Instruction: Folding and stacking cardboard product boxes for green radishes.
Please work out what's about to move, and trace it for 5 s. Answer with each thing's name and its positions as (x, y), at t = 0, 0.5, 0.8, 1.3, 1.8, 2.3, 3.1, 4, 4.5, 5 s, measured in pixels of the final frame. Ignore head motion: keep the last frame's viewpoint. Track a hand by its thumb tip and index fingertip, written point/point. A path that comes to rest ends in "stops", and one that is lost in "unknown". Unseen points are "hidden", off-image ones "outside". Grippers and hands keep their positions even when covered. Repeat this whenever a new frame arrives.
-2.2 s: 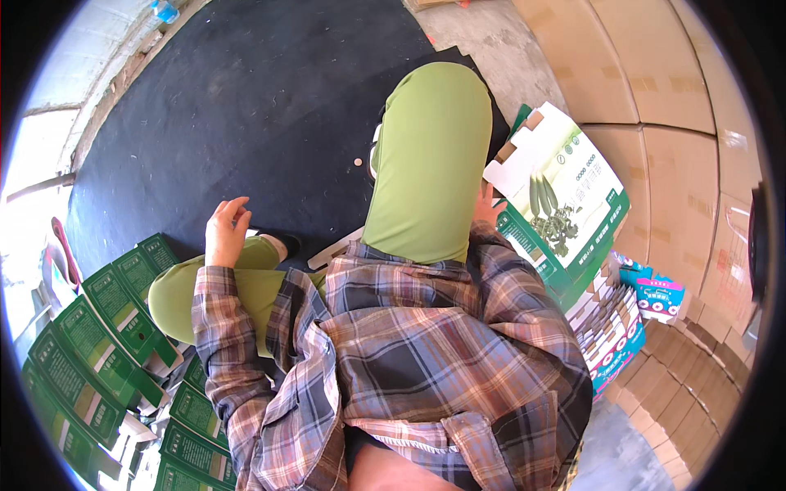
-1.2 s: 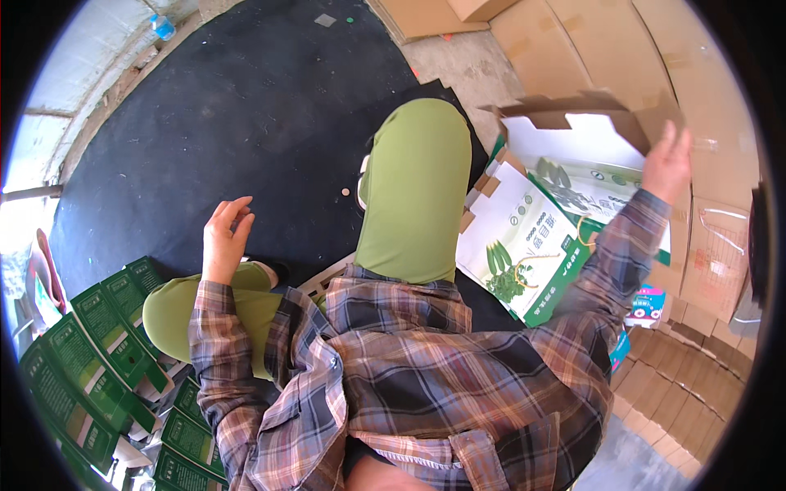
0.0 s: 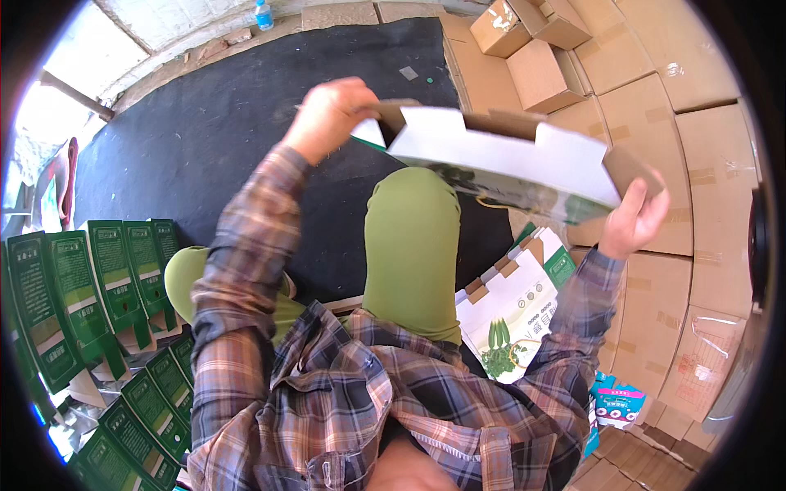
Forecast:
green and white radish box: (497, 160) (326, 152) (304, 177) (303, 183) (316, 177) (336, 185) (315, 203) stops
left hand: (371, 111)/(371, 104) (220, 168)/(215, 166) (222, 183)/(218, 183) (241, 153)/(236, 149) (280, 142)/(279, 140) (277, 167)/(300, 144) (248, 266)/(273, 232) (271, 247)/(242, 214) (296, 255)/(279, 222) (270, 243)/(238, 216)
right hand: (636, 175)/(643, 160) (468, 94)/(466, 93) (416, 122)/(422, 97) (338, 194)/(340, 194) (313, 219)/(314, 217) (416, 146)/(428, 128) (410, 172)/(419, 136) (396, 179)/(393, 155) (377, 220)/(366, 173) (388, 181)/(394, 150)

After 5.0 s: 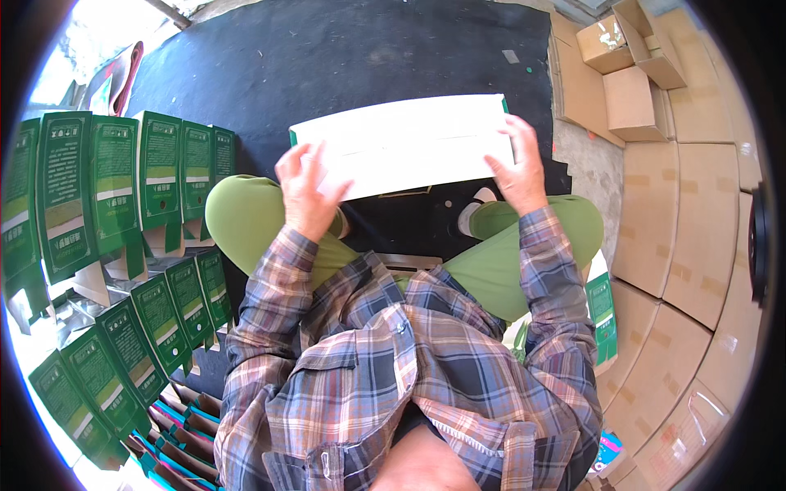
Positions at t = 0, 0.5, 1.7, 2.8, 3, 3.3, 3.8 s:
green and white radish box: (403, 147) (409, 146) (406, 120) stops
left hand: (347, 174)/(322, 137) (300, 127)/(322, 130) (289, 114)/(301, 109) (314, 119)/(286, 83) (325, 136)/(302, 93) (339, 148)/(320, 97) (333, 123)/(320, 100)
right hand: (486, 149)/(498, 122) (503, 117)/(491, 126) (526, 107)/(505, 110) (505, 137)/(506, 111) (497, 138)/(498, 104) (481, 137)/(488, 106) (498, 101)/(486, 104)

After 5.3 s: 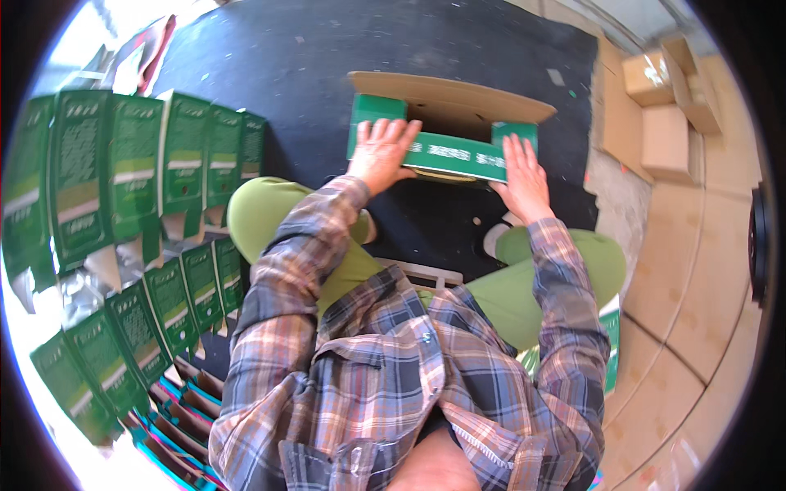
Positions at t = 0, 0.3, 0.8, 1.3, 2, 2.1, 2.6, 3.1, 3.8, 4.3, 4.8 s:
green and white radish box: (447, 133) (452, 128) (395, 64) (256, 125) (298, 281) (295, 280) (297, 274) (287, 283) (285, 280) (287, 279) (268, 290)
left hand: (413, 168)/(420, 118) (416, 168)/(423, 127) (392, 100)/(359, 58) (284, 207)/(233, 190) (301, 324)/(298, 318) (298, 323)/(298, 317) (298, 319)/(300, 312) (290, 324)/(300, 316) (291, 318)/(299, 310) (288, 317)/(298, 311) (275, 312)/(265, 321)
right hand: (500, 181)/(512, 137) (503, 179)/(515, 135) (527, 144)/(556, 108) (508, 151)/(511, 125) (512, 170)/(513, 151) (515, 173)/(517, 155) (516, 179)/(519, 160) (518, 183)/(521, 165) (518, 187)/(520, 170) (543, 170)/(546, 151) (639, 240)/(642, 235)

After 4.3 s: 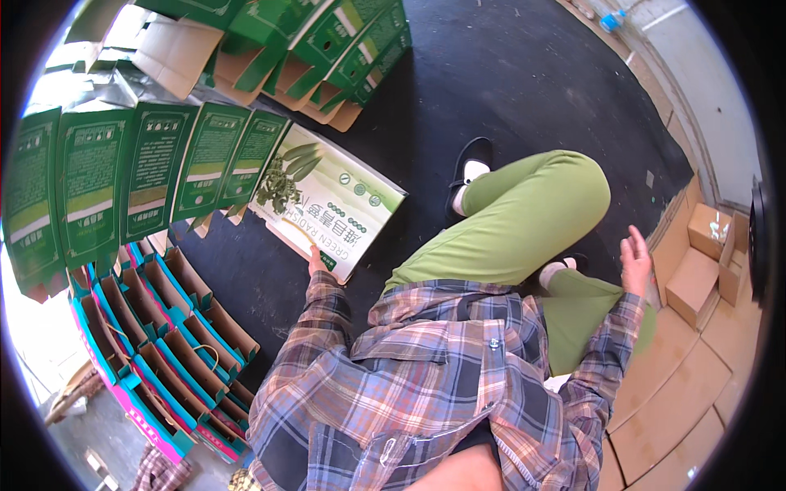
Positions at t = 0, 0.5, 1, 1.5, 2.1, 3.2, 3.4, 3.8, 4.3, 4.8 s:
green and white radish box: (328, 203) (311, 206) (480, 209) stops
green and white radish box: hidden (556, 379) (556, 379) (549, 401) (569, 402) (608, 195) (599, 188) (601, 195) (601, 181) (585, 174)
left hand: (311, 242)/(322, 240) (297, 230)/(279, 234) (389, 107)/(385, 89) (566, 176)/(581, 173) (555, 193)/(567, 187) (526, 37)/(532, 34) (544, 70)/(540, 64) (555, 127)/(558, 115) (539, 74)/(539, 73) (526, 68)/(564, 30)
right hand: (625, 237)/(631, 224) (649, 332)/(651, 329) (508, 390)/(505, 391) (485, 388)/(478, 379) (544, 387)/(546, 381) (666, 264)/(654, 258) (658, 266)/(644, 259) (650, 238)/(676, 259) (649, 260)/(674, 246) (644, 256)/(661, 239)

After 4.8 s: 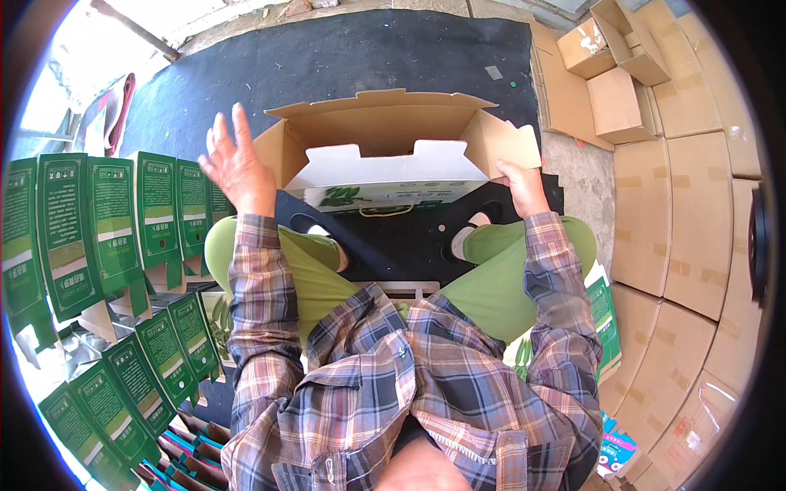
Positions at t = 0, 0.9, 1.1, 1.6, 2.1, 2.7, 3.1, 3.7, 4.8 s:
green and white radish box: (387, 153) (381, 169) (385, 165) (382, 158) (385, 157) (385, 161) (386, 179) (388, 147) (392, 173)
left hand: (254, 150)/(234, 106) (335, 205)/(318, 150) (297, 165)/(255, 127) (335, 190)/(304, 136) (348, 187)/(343, 155) (350, 194)/(341, 163) (278, 144)/(293, 151) (277, 151)/(296, 157) (326, 187)/(317, 159)
right hand: (502, 158)/(509, 124) (465, 166)/(463, 139) (467, 167)/(465, 141) (472, 156)/(464, 139) (456, 186)/(450, 146) (461, 178)/(461, 142) (481, 153)/(472, 169) (503, 136)/(486, 144) (483, 154)/(477, 151)

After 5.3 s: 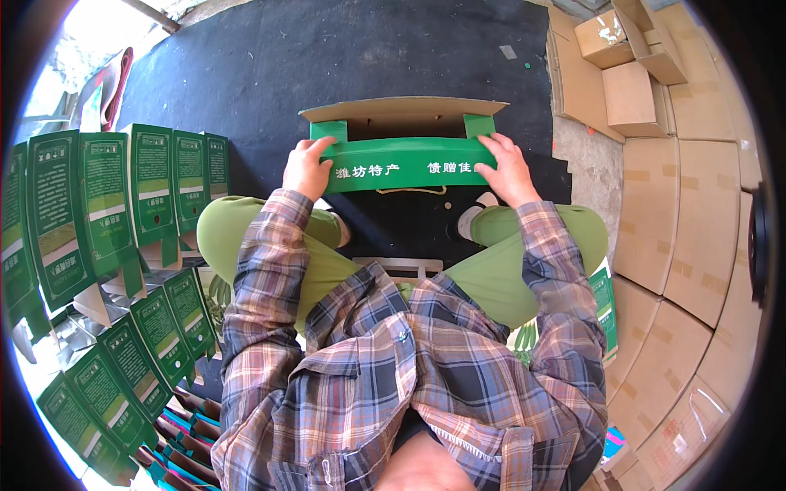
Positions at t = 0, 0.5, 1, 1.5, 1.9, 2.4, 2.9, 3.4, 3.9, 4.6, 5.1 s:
green and white radish box: (403, 145) (405, 147) (404, 147) (409, 141) (390, 72) (148, 241) (195, 374) (256, 334) (254, 321) (251, 316) (229, 319)
left hand: (329, 158)/(333, 136) (358, 192)/(359, 147) (360, 190)/(360, 143) (393, 178)/(393, 138) (379, 127)/(346, 80) (137, 339)/(128, 310) (215, 447)/(208, 423) (252, 383)/(260, 366) (247, 364)/(256, 348) (245, 359)/(256, 343) (237, 358)/(244, 355)
right hand: (477, 164)/(483, 134) (472, 185)/(470, 140) (468, 185)/(457, 142) (470, 180)/(461, 134) (520, 121)/(535, 95) (493, 133)/(494, 112) (488, 139)/(487, 119) (490, 143)/(489, 123) unknown

